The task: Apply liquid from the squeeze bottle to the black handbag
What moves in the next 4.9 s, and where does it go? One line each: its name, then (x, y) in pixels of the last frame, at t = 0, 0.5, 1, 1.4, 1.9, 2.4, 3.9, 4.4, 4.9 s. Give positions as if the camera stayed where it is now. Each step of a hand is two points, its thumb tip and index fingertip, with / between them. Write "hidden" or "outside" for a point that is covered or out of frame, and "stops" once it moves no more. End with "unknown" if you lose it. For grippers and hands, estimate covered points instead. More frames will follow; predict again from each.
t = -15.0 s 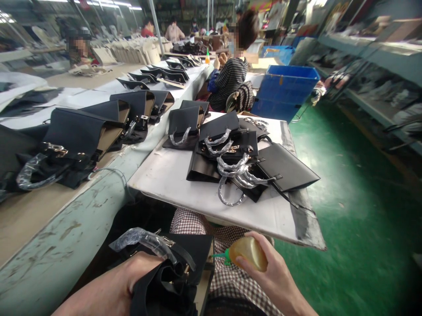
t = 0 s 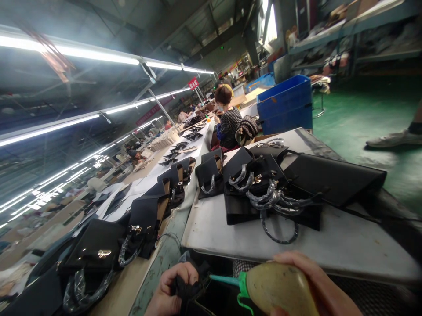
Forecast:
yellow squeeze bottle with green nozzle: hidden hidden (301, 275) (278, 263) (292, 274) (312, 293) (335, 307) (313, 290) (298, 278)
black handbag with wrapped handles: (201, 300) (209, 307) outside outside outside outside outside outside outside
left hand: (190, 296)/(179, 292) (186, 295)/(179, 283) (222, 277)/(221, 267) (223, 276)/(221, 268) (222, 277)/(221, 269) (223, 275)/(219, 270) (211, 288)/(209, 283) (219, 315)/outside outside

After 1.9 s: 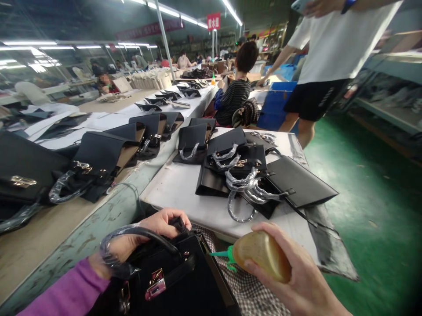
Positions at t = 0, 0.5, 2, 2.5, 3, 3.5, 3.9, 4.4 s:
yellow squeeze bottle with green nozzle: (260, 255) (269, 273) (278, 283) (260, 264) (248, 251) (251, 265) (254, 266) (250, 270)
black handbag with wrapped handles: (168, 279) (173, 287) (168, 302) (163, 286) (168, 286) (165, 290) stops
left hand: (182, 239)/(182, 231) (184, 238)/(180, 232) (170, 250)/(168, 245) (170, 275)/(167, 277) (169, 294)/(175, 300) (168, 303)/(177, 308) (169, 314)/outside outside
right hand: (246, 257)/(252, 230) (255, 275)/(258, 246) (268, 280)/(266, 266) unknown

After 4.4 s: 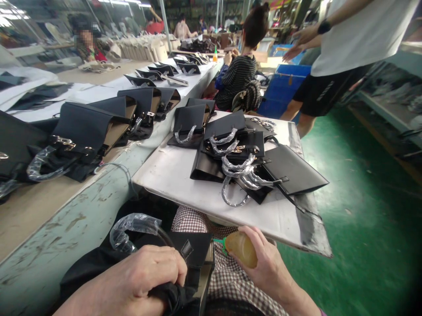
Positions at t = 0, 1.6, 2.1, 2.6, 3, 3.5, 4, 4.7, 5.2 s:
yellow squeeze bottle with green nozzle: (240, 248) (245, 252) (248, 255) (250, 258) (253, 274) (258, 289) (259, 282) (257, 270) (257, 266)
black handbag with wrapped handles: (158, 268) hidden hidden (167, 270) (165, 274) (164, 279) (162, 280) (165, 273) (165, 272)
right hand: (235, 249)/(237, 230) (239, 251)/(242, 239) unknown

